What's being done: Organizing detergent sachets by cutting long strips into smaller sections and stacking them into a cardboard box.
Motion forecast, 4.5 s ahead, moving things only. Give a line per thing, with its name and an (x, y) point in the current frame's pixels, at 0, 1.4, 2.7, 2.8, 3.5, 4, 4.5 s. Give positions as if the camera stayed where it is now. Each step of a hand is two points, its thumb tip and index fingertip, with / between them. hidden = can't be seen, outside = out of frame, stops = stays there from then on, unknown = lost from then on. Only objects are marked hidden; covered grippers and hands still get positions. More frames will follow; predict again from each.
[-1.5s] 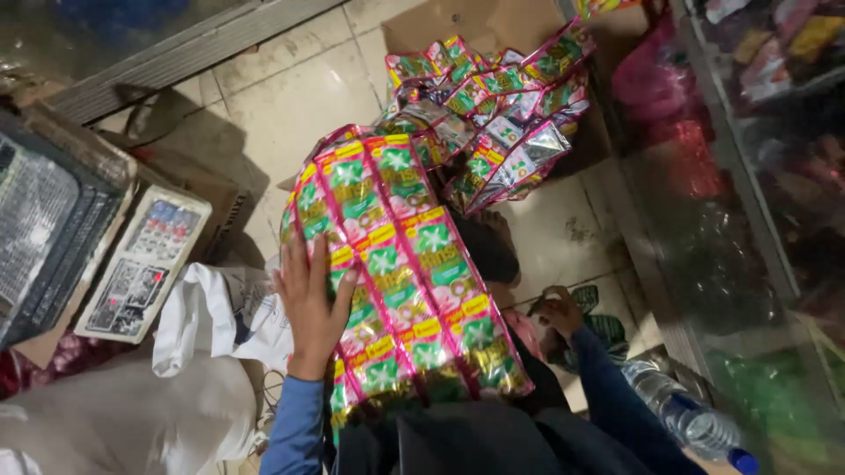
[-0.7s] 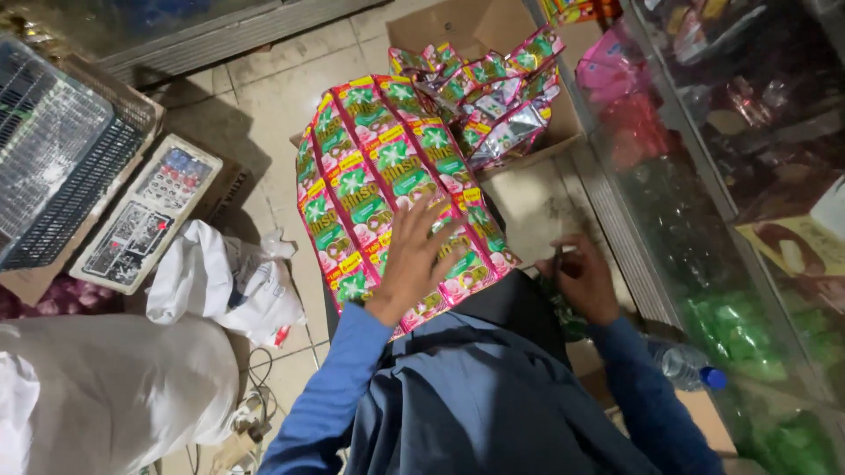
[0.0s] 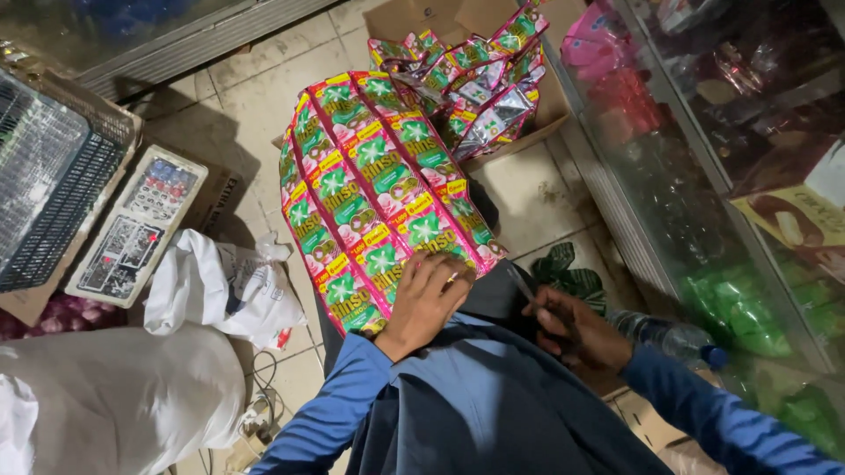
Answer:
pink and green detergent sachet sheet: (380, 205) (374, 190) (370, 189) stops
black-handled scissors: (539, 301) (553, 300) (504, 298) (504, 298) (504, 291) (498, 285) (489, 267)
right hand: (538, 311)/(537, 316) (544, 323)/(545, 288) (492, 301)/(498, 296) (489, 304)/(497, 297) (496, 295)/(503, 290) (489, 290)/(497, 285) (479, 270)/(495, 273)

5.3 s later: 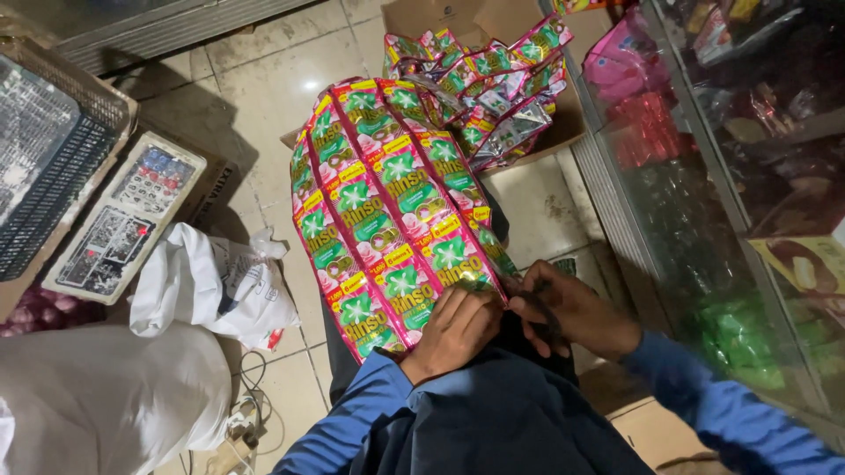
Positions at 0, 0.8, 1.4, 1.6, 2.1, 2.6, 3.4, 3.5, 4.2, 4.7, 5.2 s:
black-handled scissors: (515, 297) (501, 274) (495, 262) (494, 260) (486, 250) (480, 224) (461, 221) (456, 217) (442, 204) (435, 191) (433, 183)
left hand: (501, 310)/(490, 314) (503, 312)/(492, 315) (503, 312)/(491, 317) (496, 313)/(493, 310) (496, 315)/(491, 315) (494, 320)/(494, 317) (470, 337)/(470, 329) (468, 340)/(470, 330) (470, 344)/(474, 336) stops
right hand: (510, 302)/(526, 296) (488, 279)/(498, 264) (481, 267)/(494, 249) (480, 267)/(497, 253) (474, 258)/(490, 245) (471, 229)/(482, 218) (449, 225)/(468, 228) (443, 220)/(471, 224) (432, 209)/(457, 215) (424, 195)/(442, 205) (418, 185)/(436, 187)

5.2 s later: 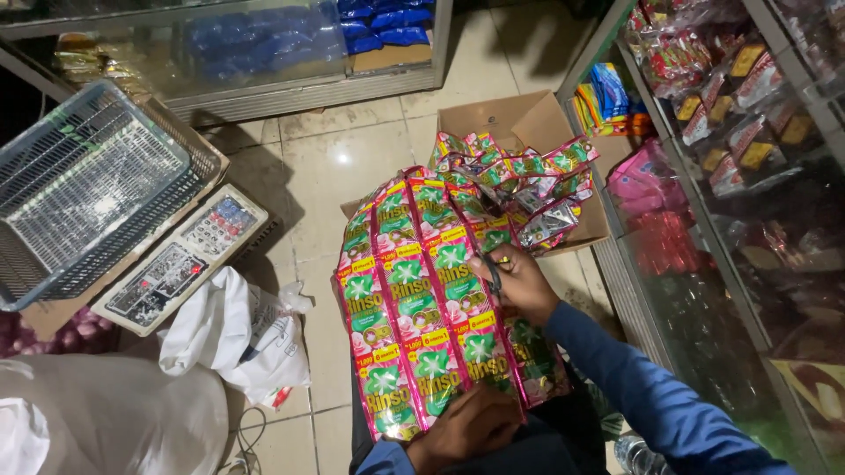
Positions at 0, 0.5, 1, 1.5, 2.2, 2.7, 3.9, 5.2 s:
pink and green detergent sachet sheet: (433, 296) (433, 297) (432, 297) (434, 303) (441, 319) (443, 314) (437, 304) (434, 304)
black-handled scissors: (487, 264) (481, 253) (483, 252) (563, 258) (561, 304) (564, 326) (506, 288) (501, 266)
left hand: (518, 422)/(521, 416) (516, 421)/(519, 416) (518, 422)/(522, 419) (329, 263)/(317, 270) (354, 303)/(360, 311) (366, 291)/(367, 311) (362, 286)/(361, 305) (361, 287)/(361, 307)
right hand: (474, 264)/(489, 268) (468, 249)/(486, 257) (469, 251)/(487, 257) (554, 264)/(562, 237) (541, 309)/(545, 272) (545, 323)/(544, 313) (491, 288)/(506, 297) (490, 274)/(504, 282)

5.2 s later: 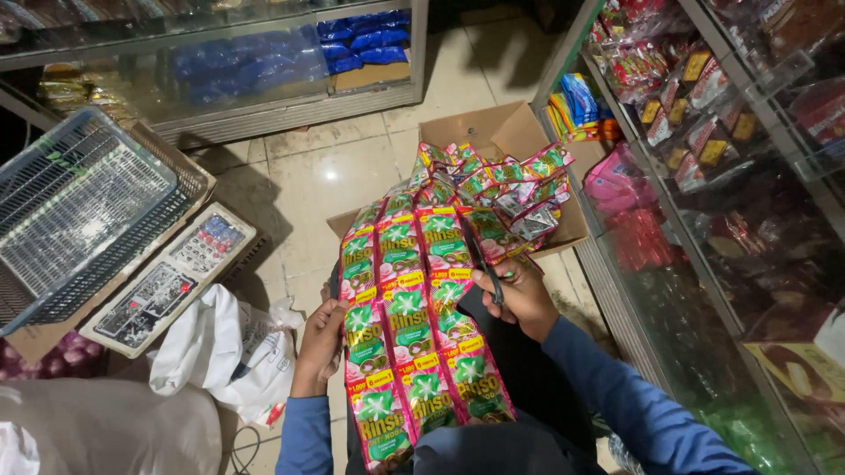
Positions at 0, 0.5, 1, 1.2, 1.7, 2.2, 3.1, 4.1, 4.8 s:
pink and green detergent sachet sheet: (422, 306) (421, 305) (422, 291) (432, 290) (433, 138) (444, 248) (437, 306) (433, 296) (430, 295)
black-handled scissors: (485, 267) (530, 199) (496, 203) (515, 176) (607, 30) (618, 155) (552, 432) (532, 412) (531, 408)
left hand: (351, 293)/(351, 312) (345, 288)/(350, 300) (360, 223)/(358, 232) (361, 195)/(364, 202) outside/(340, 12) (333, 283)/(332, 266) (404, 399)/(390, 376) (398, 404)/(391, 375) (396, 404)/(388, 377)
right hand: (474, 275)/(488, 281) (527, 195)/(519, 180) (492, 180)/(490, 189) (501, 172)/(507, 154) (583, 29)/outside (593, 184)/(599, 142) (552, 446)/(550, 439) (519, 425)/(516, 412) (520, 426)/(516, 414)

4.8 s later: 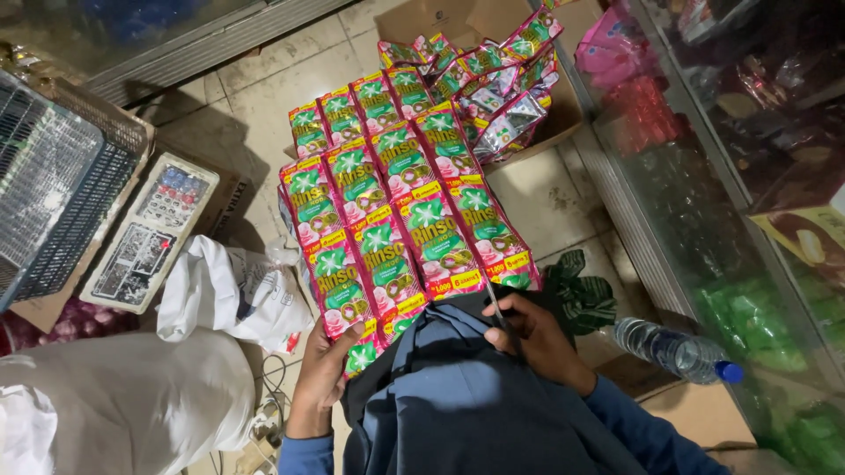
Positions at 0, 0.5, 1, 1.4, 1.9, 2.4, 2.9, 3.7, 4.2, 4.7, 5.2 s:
black-handled scissors: (499, 313) (499, 306) (496, 304) (496, 301) (499, 306) (496, 302) (497, 294) (493, 286) (488, 280) (481, 268) (479, 257)
left hand: (361, 325)/(355, 300) (361, 324)/(356, 299) (361, 324)/(356, 297) (360, 323)/(356, 297) (353, 322)/(336, 296) (459, 298)/(467, 264) (453, 285)/(464, 269) (456, 288)/(463, 275) (453, 291)/(460, 282) (451, 290)/(457, 283) (453, 289)/(459, 274)
right hand: (486, 331)/(485, 320) (489, 324)/(505, 314) (483, 321)/(504, 313) (484, 322)/(504, 311) (487, 323)/(505, 317) (484, 323)/(503, 316) (482, 304)/(500, 302) (475, 298)/(499, 294) (465, 284)/(497, 283) (457, 274)/(488, 274) (454, 257)/(484, 256)

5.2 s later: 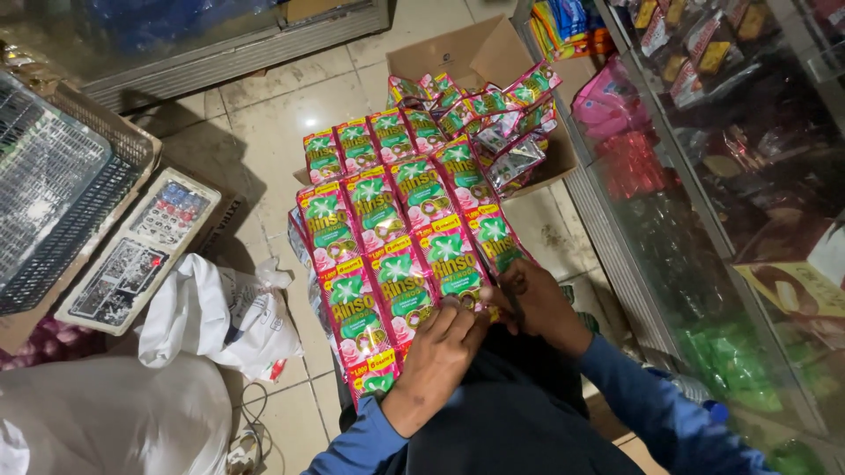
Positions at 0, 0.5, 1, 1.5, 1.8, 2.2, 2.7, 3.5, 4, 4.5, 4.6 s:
black-handled scissors: (504, 293) (509, 277) (497, 261) (484, 247) (484, 245) (484, 244) (483, 238) (477, 224) (504, 243) (490, 161) (495, 163)
left hand: (479, 323)/(488, 308) (481, 324)/(487, 312) (479, 327)/(486, 316) (479, 326)/(484, 318) (481, 323)/(483, 319) (481, 323)/(483, 317) (480, 324)/(484, 318) (480, 324)/(482, 320) (464, 326)/(468, 312) (321, 201)/(307, 208) (322, 209)/(314, 216)
right hand: (480, 291)/(508, 292) (488, 284)/(515, 282) (475, 265)/(503, 269) (464, 247)/(486, 255) (463, 245)/(487, 251) (466, 246)/(489, 248) (463, 238)/(487, 243) (456, 218)/(461, 229) (496, 260)/(491, 240) (462, 167)/(473, 142) (468, 169)/(477, 140)

